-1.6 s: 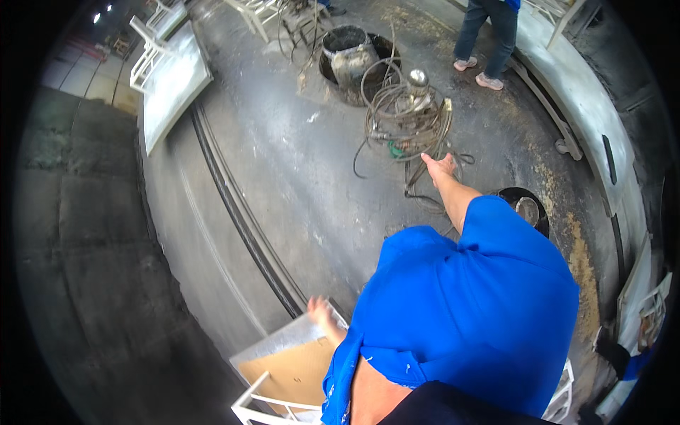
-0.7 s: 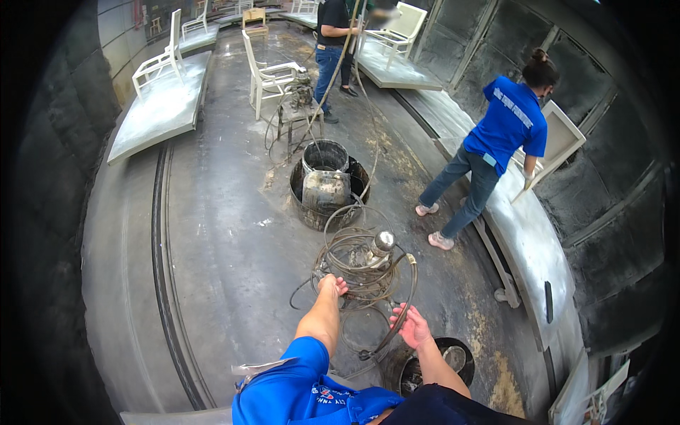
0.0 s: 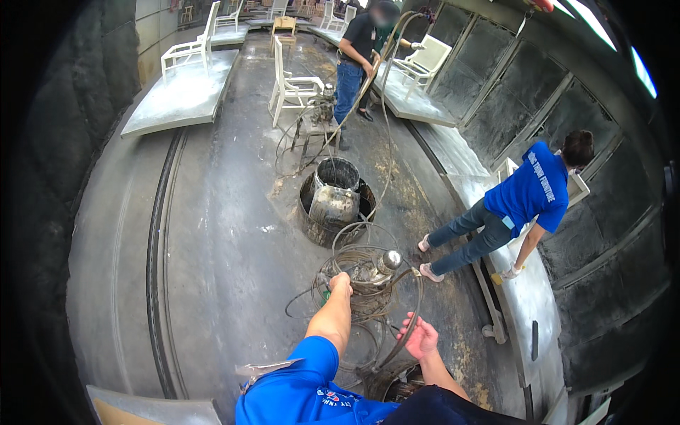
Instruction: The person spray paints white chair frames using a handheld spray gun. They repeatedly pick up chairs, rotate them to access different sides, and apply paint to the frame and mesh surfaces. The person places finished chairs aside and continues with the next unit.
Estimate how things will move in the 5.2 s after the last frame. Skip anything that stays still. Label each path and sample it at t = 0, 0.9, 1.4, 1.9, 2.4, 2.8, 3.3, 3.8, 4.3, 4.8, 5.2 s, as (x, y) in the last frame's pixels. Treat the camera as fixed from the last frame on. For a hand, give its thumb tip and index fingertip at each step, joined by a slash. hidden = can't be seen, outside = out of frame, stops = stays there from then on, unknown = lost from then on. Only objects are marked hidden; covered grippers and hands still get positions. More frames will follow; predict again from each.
metal spray gun: (336, 280) (339, 265) (225, 317) outside hidden hidden hidden hidden hidden hidden hidden
black and brown spray hoses: (410, 327) (428, 320) (423, 358) outside hidden hidden hidden hidden hidden hidden hidden
left hand: (340, 275)/(342, 278) (355, 265)/(340, 262) (265, 332)/(240, 313) outside/(137, 423) outside unknown
right hand: (423, 320)/(411, 313) (442, 325)/(427, 309) (277, 375)/(244, 299) outside unknown

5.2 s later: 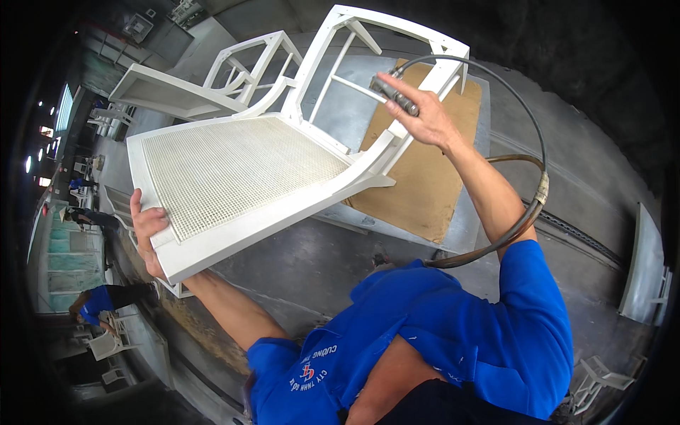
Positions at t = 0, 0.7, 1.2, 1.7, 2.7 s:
metal spray gun: (393, 93) (386, 79) (386, 65) (380, 130) (376, 90)
white mesh-back chair frame: (313, 138) (313, 139) (314, 140) (320, 137) (331, 133)
black and brown spray hoses: (542, 191) (521, 181) (523, 171) (493, 263) (457, 272)
left hand: (149, 243)/(165, 227) (179, 231)/(168, 223) (176, 236)/(172, 224) (174, 233)/(169, 211) (179, 236)/(161, 200)
right hand: (384, 105)/(377, 75) (377, 88)/(374, 62) (375, 73)/(375, 48) (370, 141)/(375, 108) (359, 94)/(381, 67)

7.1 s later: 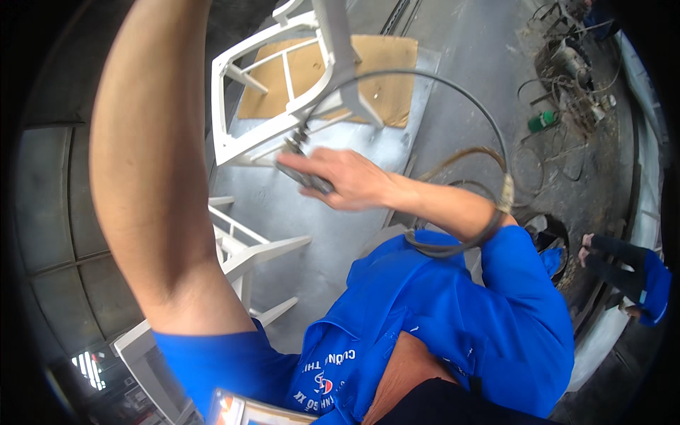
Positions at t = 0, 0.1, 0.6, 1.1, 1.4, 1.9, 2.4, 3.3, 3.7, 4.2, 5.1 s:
metal spray gun: (302, 170) (366, 175) (537, 154) (512, 84) (492, 48) (381, 24) (398, 10) outside outside outside outside
white mesh-back chair frame: (303, 69) (315, 62) (343, 28) (317, 29) outside (311, 23) outside (365, 41) (322, 39) (309, 46) (317, 51)
black and brown spray hoses: (506, 197) (555, 199) (633, 217) (575, 77) (508, 20) (426, 14) outside outside outside outside outside
left hand: outside outside outside (330, 24)/(309, 43) (172, 26)/(174, 67) outside/(147, 3) (140, 17)/(140, 34) (285, 64)/(279, 83) (321, 54)/(307, 80) (285, 61)/(290, 67) outside
right hand: (306, 191)/(280, 157) (374, 199)/(345, 165) (540, 186)/(533, 138) (472, 41)/(462, 22) (418, 41)/(400, 20) (372, 44)/(363, 44) outside outside outside outside outside

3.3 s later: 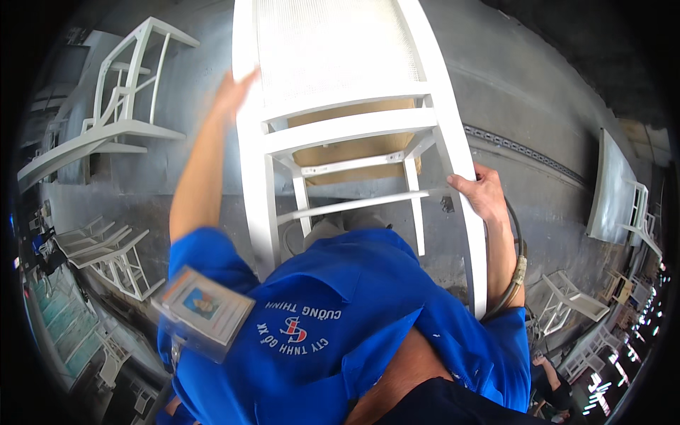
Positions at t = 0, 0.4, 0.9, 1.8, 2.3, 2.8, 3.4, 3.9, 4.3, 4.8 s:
metal spray gun: (444, 207) (447, 169) (452, 167) (445, 197) (425, 181) (423, 211) (421, 238) (479, 201) (648, 201) hidden
white mesh-back chair frame: (345, 127) (338, 76) (343, 58) (339, 68) stops
black and brown spray hoses: (520, 271) (524, 194) (538, 226) (532, 294) (513, 272) (537, 281) (538, 292) (527, 295) (540, 318) (585, 304)
left hand: (260, 65)/(251, 64) (268, 106)/(255, 96) (285, 52)/(291, 56) (448, 341)/(478, 326) (458, 344)/(463, 334) (477, 354)/(486, 346) (475, 364)/(484, 357) (452, 342)/(461, 338) (416, 282)/(422, 279) (359, 253)/(364, 245)
right hand: (450, 179)/(454, 171) (460, 89)/(451, 97) (501, 112)/(501, 108) (509, 133)/(519, 122) (422, 197)/(430, 165) (438, 262)/(441, 239) (419, 248)/(424, 239) (474, 211)/(486, 185) (650, 210)/(656, 184) unknown

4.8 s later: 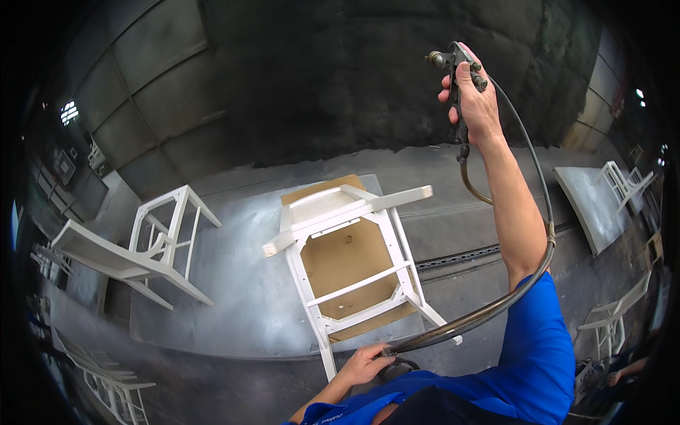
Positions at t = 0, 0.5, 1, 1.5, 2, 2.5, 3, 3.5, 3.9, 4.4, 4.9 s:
metal spray gun: (459, 70) (360, 63) (316, 183) (303, 196) (327, 188) (330, 184) (307, 193) (316, 185) (340, 211) (378, 253) (399, 242)
black and brown spray hoses: (550, 236) (467, 202) (419, 192) (375, 211) (382, 225) (371, 222) (358, 217) (366, 222) (404, 275) (517, 328) (529, 322)
left hand: (393, 358)/(395, 353) (370, 363)/(373, 354) (355, 363)/(357, 353) (341, 356)/(341, 348) (330, 354)/(330, 345) (324, 354)/(323, 348) (325, 353)/(325, 344) (325, 358)/(323, 348) (334, 375)/(339, 365) (378, 396)/(385, 387) (392, 405)/(401, 395)
right hand: (460, 60)/(457, 50) (344, 60)/(356, 46) (308, 188)/(309, 174) (296, 199)/(301, 189) (317, 189)/(327, 181) (320, 186)/(331, 177) (298, 195)/(306, 188) (305, 188)/(316, 178) (333, 216)/(341, 201) (368, 261)/(374, 236) (386, 252)/(390, 230)

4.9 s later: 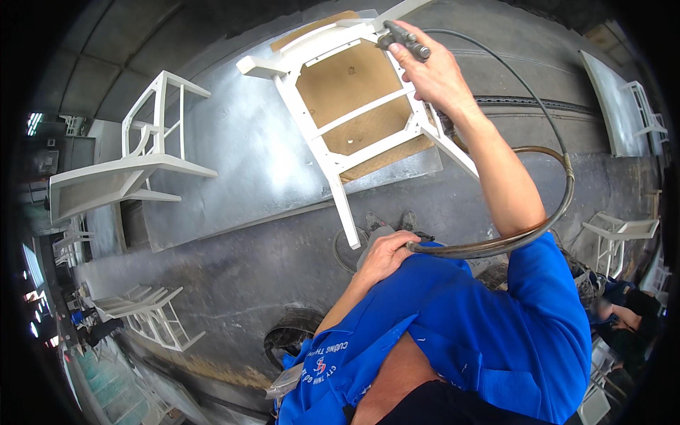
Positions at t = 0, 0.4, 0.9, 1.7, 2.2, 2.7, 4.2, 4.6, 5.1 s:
metal spray gun: (404, 40) (401, 35) (396, 70) (480, 42) (484, 67) (496, 107) (496, 104) (493, 54) (496, 85)
black and brown spray hoses: (567, 167) (573, 179) (567, 179) (581, 105) (578, 103) (580, 112) (585, 120) (582, 110) (584, 119)
left hand: (409, 253)/(418, 240) (398, 246)/(406, 234) (410, 245)/(420, 233) (527, 215)/(526, 201) (541, 205)/(535, 193) (541, 204)/(536, 192) (531, 202)/(526, 189) (526, 200)/(522, 188) (525, 201)/(520, 189)
right hand: (388, 48)/(392, 30) (387, 42)/(396, 24) (387, 77)/(387, 51) (480, 44)/(469, 30) (485, 70)/(473, 54) (497, 110)/(484, 99) (496, 108)/(484, 95) (494, 60)/(483, 44) (496, 89)/(484, 76)

